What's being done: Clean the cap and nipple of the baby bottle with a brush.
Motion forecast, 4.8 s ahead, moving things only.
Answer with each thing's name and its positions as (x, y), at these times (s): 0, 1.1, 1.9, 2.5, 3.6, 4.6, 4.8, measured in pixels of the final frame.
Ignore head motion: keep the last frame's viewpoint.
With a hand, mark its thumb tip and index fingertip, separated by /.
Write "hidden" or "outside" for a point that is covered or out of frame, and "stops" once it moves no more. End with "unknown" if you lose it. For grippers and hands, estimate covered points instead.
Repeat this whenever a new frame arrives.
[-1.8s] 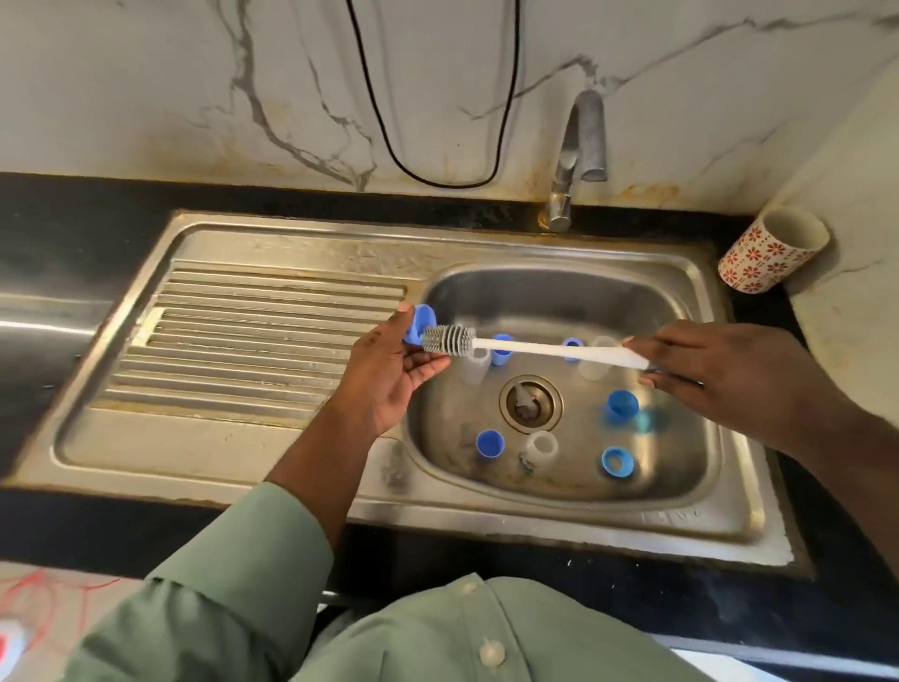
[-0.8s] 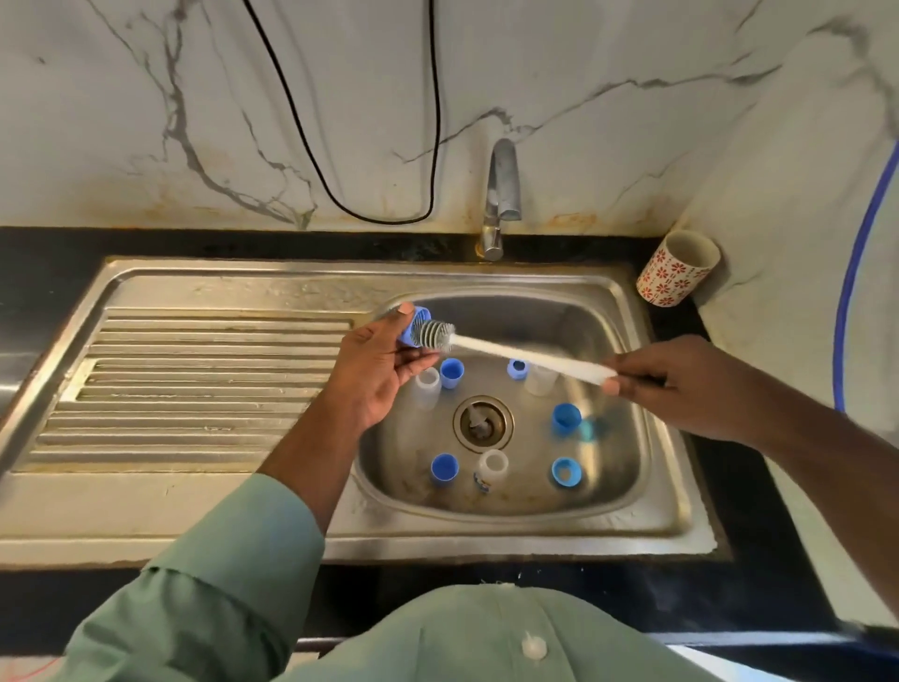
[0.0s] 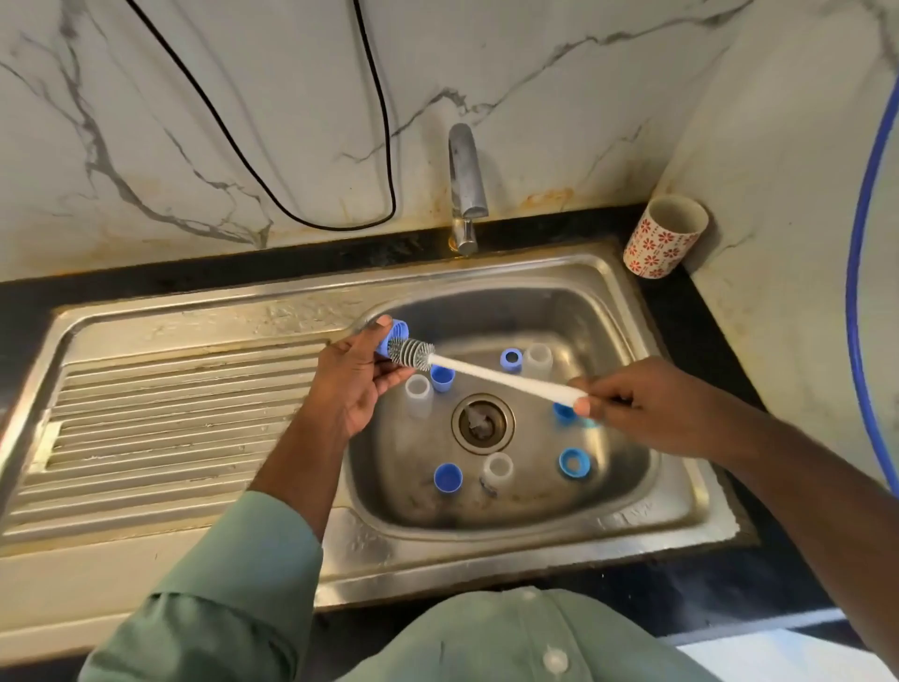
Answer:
white and grey bottle brush: (534, 387) (530, 390) (526, 367) (496, 350) (498, 373) (504, 386) (502, 382)
blue bottle collar ring: (393, 339) (382, 352) (384, 347) (363, 359) (360, 351) (376, 360) (376, 357)
left hand: (391, 320)/(400, 331) (376, 329)/(389, 346) (376, 324)/(392, 339) (356, 330)/(373, 359) (356, 321)/(368, 344) (377, 327)/(386, 350) (376, 327)/(385, 351)
right hand: (574, 397)/(562, 392) (564, 401)/(572, 414) (561, 375)/(571, 390) (535, 353)/(518, 323) (536, 382)/(546, 396) (537, 407)/(535, 379) (532, 400)/(541, 381)

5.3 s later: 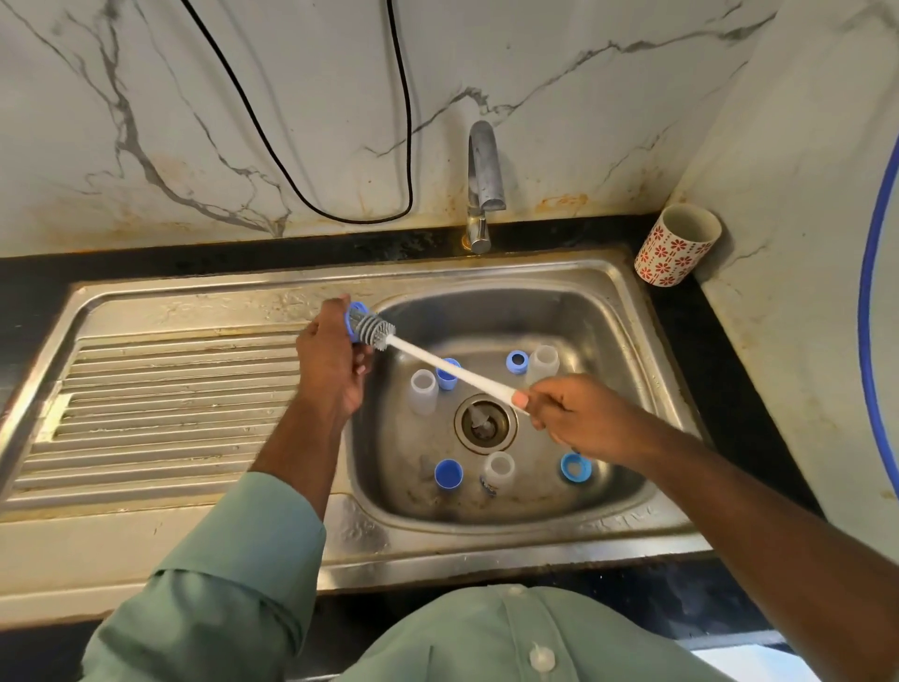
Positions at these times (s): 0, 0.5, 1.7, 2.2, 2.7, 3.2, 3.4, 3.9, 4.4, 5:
white and grey bottle brush: (485, 384) (501, 372) (466, 364) (460, 372) (464, 383) (461, 381) (450, 365) (449, 366) (472, 369) (494, 383)
blue bottle collar ring: (357, 322) (362, 307) (353, 303) (348, 308) (353, 323) (359, 310) (373, 304) (359, 294) (376, 297) (357, 288)
left hand: (348, 297)/(362, 315) (350, 289)/(363, 300) (375, 306)/(365, 310) (368, 303)/(366, 308) (346, 300)/(359, 307) (359, 292)/(365, 292) (365, 283)/(368, 284) (358, 274)/(357, 271) (377, 286)/(374, 274) (366, 266)/(369, 268)
right hand: (513, 396)/(538, 428) (530, 372)/(534, 412) (488, 373)/(473, 393) (477, 379)/(471, 407) (476, 393)/(478, 420) (477, 402)/(461, 409) (469, 387)/(466, 414) (460, 379)/(457, 410) (485, 385)/(476, 413) (507, 390)/(496, 409)

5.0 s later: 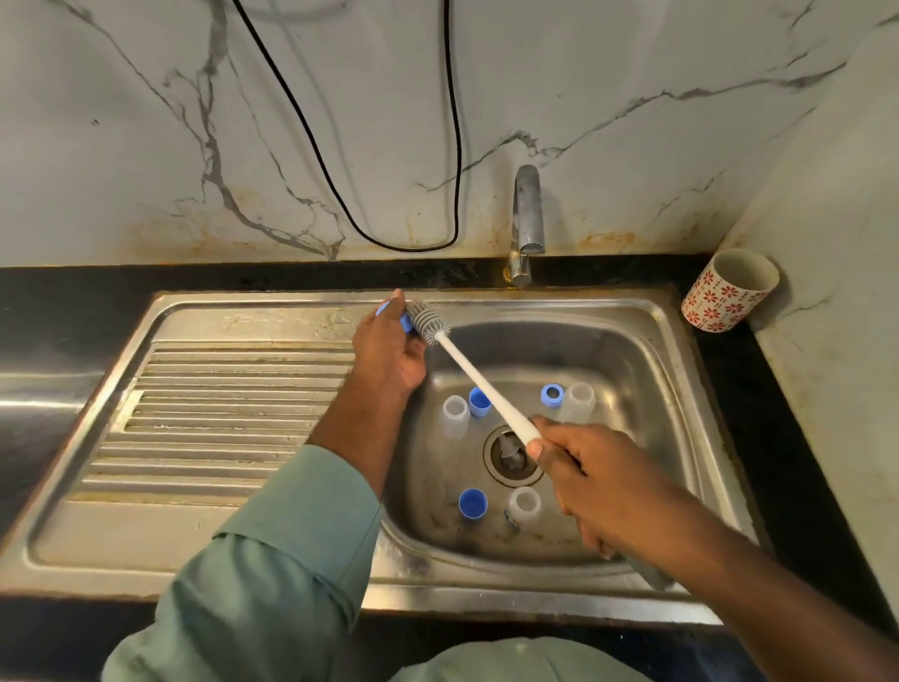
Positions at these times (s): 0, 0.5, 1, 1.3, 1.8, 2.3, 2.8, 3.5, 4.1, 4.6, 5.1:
white and grey bottle brush: (520, 425) (469, 429) (486, 428) (518, 426) (496, 418) (504, 401) (492, 404) (487, 408) (480, 432) (475, 406) (476, 384)
blue bottle collar ring: (398, 316) (380, 302) (410, 308) (435, 330) (426, 329) (444, 326) (430, 317) (415, 308) (403, 303) (405, 303) (423, 309)
left hand: (408, 297)/(410, 298) (401, 285)/(396, 283) (426, 291)/(428, 292) (439, 324)/(434, 306) (438, 314)/(423, 316) (448, 313)/(446, 313) (440, 300)/(431, 306) (427, 294)/(417, 296) (419, 293)/(401, 298) (419, 291)/(404, 297) (436, 299)/(424, 294)
right hand: (531, 434)/(520, 451) (474, 442)/(459, 462) (493, 450)/(482, 467) (526, 447)/(514, 452) (507, 441)/(501, 468) (513, 426)/(500, 442) (497, 423)/(485, 441) (490, 426)/(479, 436) (483, 445)/(480, 465) (478, 421)/(473, 437) (473, 400)/(471, 420)

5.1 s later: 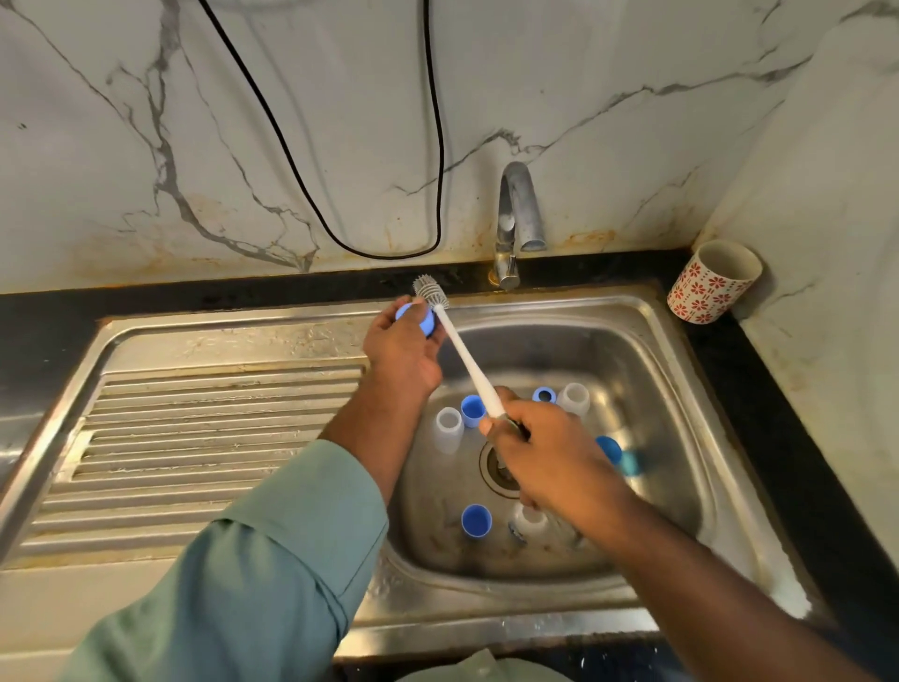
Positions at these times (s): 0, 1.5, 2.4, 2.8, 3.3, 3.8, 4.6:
white and grey bottle brush: (487, 394) (485, 430) (496, 440) (494, 445) (533, 447) (554, 418) (615, 421)
blue bottle collar ring: (414, 318) (406, 353) (385, 360) (410, 368) (442, 437) hidden hidden
left hand: (428, 306)/(415, 302) (379, 322)/(411, 342) (379, 346)/(405, 355) (396, 354)/(423, 353) (458, 413)/(451, 423) (438, 471)/(440, 467) (547, 395)/(547, 396)
right hand: (486, 411)/(485, 433) (505, 467)/(479, 415) (518, 478)/(501, 431) (512, 486)/(489, 446) (547, 479)/(533, 434) (564, 449)/(558, 409) (617, 456)/(618, 416)

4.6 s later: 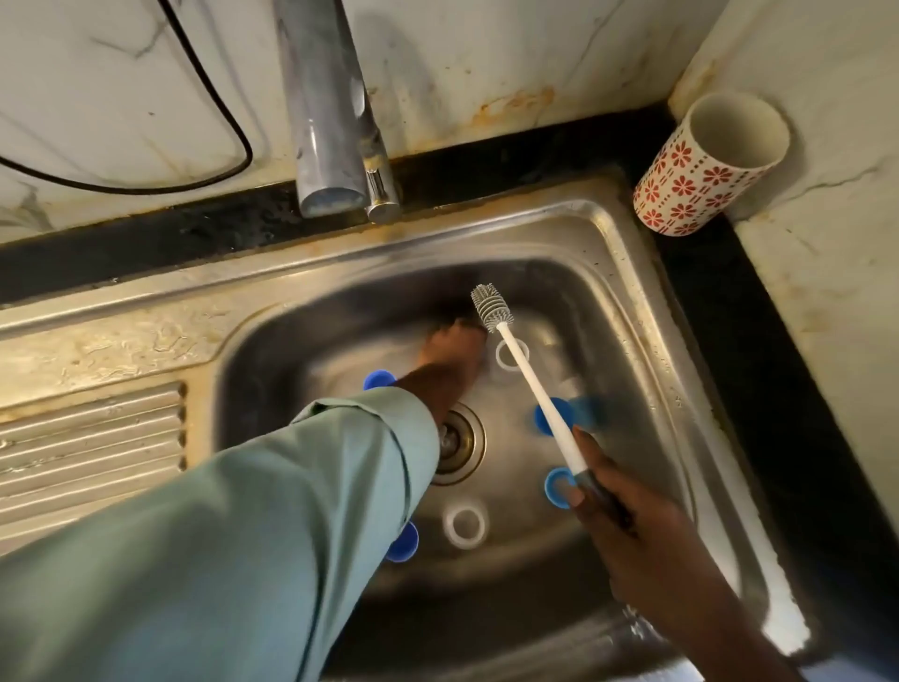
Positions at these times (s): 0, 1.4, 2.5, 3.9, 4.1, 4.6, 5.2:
white and grey bottle brush: (562, 433) (414, 596) (401, 578) (409, 538) (430, 502) (422, 532) (438, 588)
blue bottle collar ring: hidden (118, 533) (159, 483) (67, 483) (98, 502) (126, 505) (175, 502)
left hand: (477, 350)/(479, 347) (145, 451)/(174, 484) (182, 401)/(219, 438) (79, 388)/(115, 412) (119, 409)/(148, 439) (151, 422)/(177, 452) (186, 432)/(215, 455)
right hand: (566, 485)/(566, 430) (490, 624)/(436, 596) (440, 618)/(439, 627) (481, 582)/(487, 541) (503, 538)/(509, 504) (491, 563)/(511, 573) (496, 603)/(493, 612)

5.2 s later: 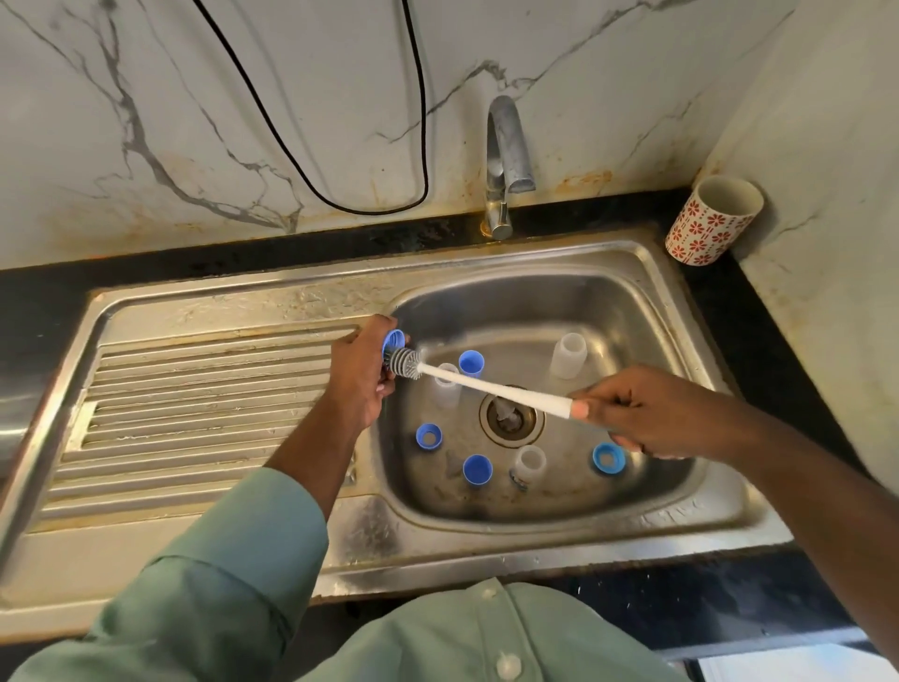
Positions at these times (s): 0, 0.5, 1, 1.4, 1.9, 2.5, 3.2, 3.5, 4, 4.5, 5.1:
white and grey bottle brush: (537, 401) (524, 404) (501, 402) (499, 419) (508, 396) (518, 403) (502, 384) (510, 401) (502, 396) (503, 392) (503, 421)
blue bottle collar ring: (393, 346) (387, 334) (378, 308) (398, 311) (382, 301) (383, 305) (394, 305) (378, 300) (390, 308) (399, 309) (377, 311)
left hand: (392, 322)/(402, 340) (388, 311)/(396, 330) (378, 286)/(389, 302) (389, 284)/(402, 300) (390, 277)/(397, 282) (396, 281)/(390, 285) (399, 291)/(395, 286) (391, 289)/(390, 290) (398, 294)/(390, 290) (401, 292)/(393, 293) (385, 288)/(386, 286)
right hand: (571, 404)/(567, 420) (562, 411)/(554, 425) (523, 422)/(530, 443) (531, 434)/(510, 472) (532, 432)/(510, 418) (542, 428)/(523, 429) (530, 409)/(510, 384) (531, 419)/(511, 389) (523, 418)/(505, 391) (526, 420)/(505, 395) (522, 435)/(499, 409)

